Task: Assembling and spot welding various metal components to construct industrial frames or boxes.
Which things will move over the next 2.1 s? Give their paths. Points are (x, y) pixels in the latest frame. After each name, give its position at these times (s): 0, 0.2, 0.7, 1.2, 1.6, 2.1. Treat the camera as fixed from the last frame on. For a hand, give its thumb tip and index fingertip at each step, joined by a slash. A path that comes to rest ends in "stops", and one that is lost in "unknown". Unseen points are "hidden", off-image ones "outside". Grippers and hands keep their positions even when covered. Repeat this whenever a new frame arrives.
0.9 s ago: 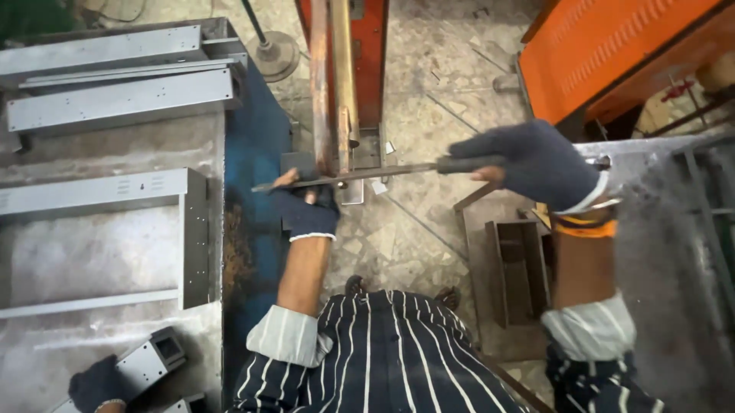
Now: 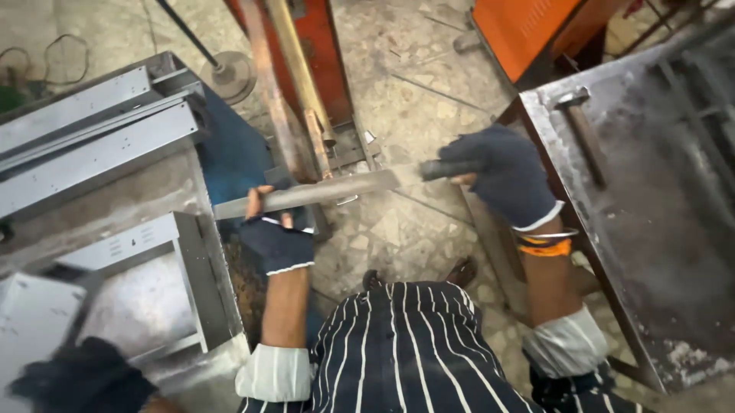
flat metal file with dark handle: (347, 187) (319, 201) (459, 233) (588, 186) (576, 159) (578, 153)
left hand: (248, 195)/(263, 195) (217, 200)/(230, 202) (413, 203)/(423, 205) (507, 186)/(511, 183) (516, 184)/(511, 170) (516, 172)/(507, 171)
right hand: (447, 181)/(434, 161) (417, 207)/(396, 183) (534, 279)/(517, 249) (594, 230)/(611, 216) (591, 206)/(602, 194) (590, 205)/(603, 192)

